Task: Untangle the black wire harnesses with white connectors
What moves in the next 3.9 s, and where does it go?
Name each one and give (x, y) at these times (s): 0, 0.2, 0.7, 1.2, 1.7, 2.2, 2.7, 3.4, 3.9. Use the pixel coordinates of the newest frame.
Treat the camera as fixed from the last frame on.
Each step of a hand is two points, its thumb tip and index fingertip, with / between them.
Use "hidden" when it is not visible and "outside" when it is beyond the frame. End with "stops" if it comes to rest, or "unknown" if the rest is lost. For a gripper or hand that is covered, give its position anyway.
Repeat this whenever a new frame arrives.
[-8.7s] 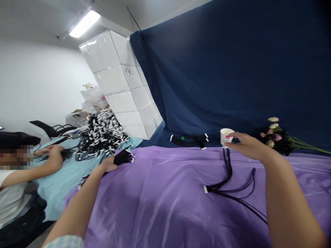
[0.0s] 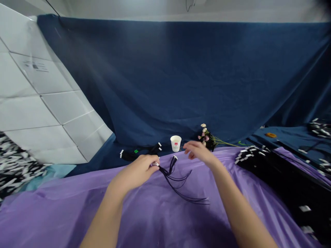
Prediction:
black wire harness with white connectors and loose wires: hidden (171, 171) (167, 168) (166, 159) (170, 150) (172, 158) (167, 160) (164, 153) (164, 145)
right hand: (184, 144)/(184, 148) (173, 157)/(172, 160) (177, 144)/(172, 147) (171, 132)/(164, 129) (183, 127)/(180, 128) (171, 131)/(170, 140) (168, 137)/(166, 140) (164, 145)/(164, 138) (172, 152)/(173, 133)

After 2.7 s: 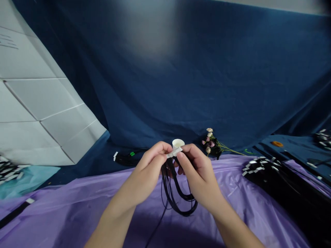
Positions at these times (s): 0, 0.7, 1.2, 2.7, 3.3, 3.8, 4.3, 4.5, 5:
black wire harness with white connectors and loose wires: (177, 192) (174, 177) (173, 164) (172, 161) (176, 155) (193, 166) (192, 167) (191, 164) (188, 157)
left hand: (169, 152)/(175, 156) (166, 139)/(166, 150) (158, 134)/(157, 143) (153, 135)/(157, 142) (155, 138)/(161, 141) (176, 145)/(180, 149) (170, 137)/(182, 151) (166, 136)/(181, 147) (163, 135)/(175, 141)
right hand: (179, 154)/(175, 157) (173, 166)/(173, 154) (183, 175)/(186, 148) (167, 167)/(174, 145) (183, 148)/(185, 137) (210, 143)/(216, 140) (206, 146)/(210, 137) (205, 145)/(211, 129) (202, 159)/(206, 130)

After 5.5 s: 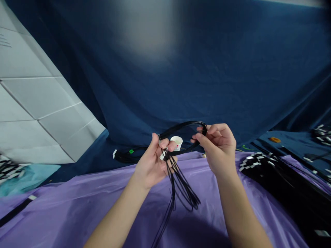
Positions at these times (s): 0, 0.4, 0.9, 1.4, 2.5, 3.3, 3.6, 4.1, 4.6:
black wire harness with white connectors and loose wires: (179, 154) (172, 157) (181, 155) (184, 154) (177, 152) (180, 153) (182, 151) (185, 157) (187, 165)
left hand: (158, 132)/(163, 149) (147, 131)/(151, 148) (159, 135)/(166, 149) (163, 135)/(171, 154) (149, 134)/(158, 157) (152, 131)/(163, 149) (153, 131)/(165, 146) (159, 135)/(178, 147) (164, 136)/(182, 154)
right hand: (197, 136)/(208, 135) (190, 145)/(195, 143) (187, 147)/(188, 153) (186, 143)/(188, 144) (170, 164)/(167, 169) (206, 162)/(201, 167) (230, 148)/(215, 146) (279, 154)/(248, 129) (199, 160)/(195, 157)

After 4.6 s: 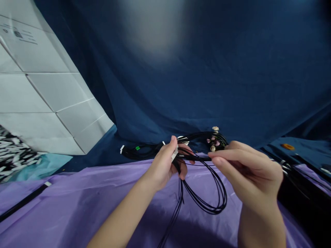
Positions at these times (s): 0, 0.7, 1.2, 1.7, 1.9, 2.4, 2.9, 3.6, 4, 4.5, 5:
black wire harness with white connectors and loose wires: (200, 165) (201, 169) (202, 169) (203, 169) (203, 169) (204, 169) (204, 170) (205, 171) stops
left hand: (175, 135)/(192, 154) (177, 137)/(198, 155) (179, 137)/(201, 155) (180, 138)/(203, 152) (181, 139)/(204, 152) (181, 139)/(204, 148) (182, 139)/(205, 148) (183, 141)/(206, 148) (187, 144)/(204, 158) (187, 142)/(204, 159) (190, 144)/(204, 159)
right hand: (213, 160)/(210, 157) (206, 154)/(204, 155) (209, 155)/(210, 165) (211, 153)/(210, 163) (211, 154)/(210, 164) (212, 154)/(212, 167) (212, 154)/(214, 168) (213, 155)/(217, 172) (215, 154)/(214, 169) (202, 157)/(198, 154) (203, 156)/(197, 155)

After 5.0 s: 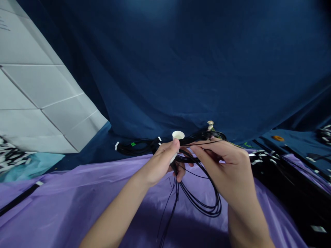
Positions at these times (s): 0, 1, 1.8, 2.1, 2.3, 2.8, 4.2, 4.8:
black wire harness with white connectors and loose wires: (195, 165) (193, 153) (187, 144) (187, 143) (187, 144) (189, 147) (194, 158) (196, 162)
left hand: (181, 137)/(196, 152) (166, 127)/(187, 134) (156, 125)/(178, 127) (154, 124)/(176, 126) (155, 124)/(175, 125) (159, 125)/(177, 128) (170, 130)/(190, 138) (177, 133)/(195, 143)
right hand: (194, 149)/(189, 147) (187, 164)/(180, 162) (175, 165)/(173, 163) (179, 165)/(173, 164) (182, 166)/(177, 165) (215, 144)/(208, 145) (198, 149)/(196, 151) (197, 151)/(193, 153)

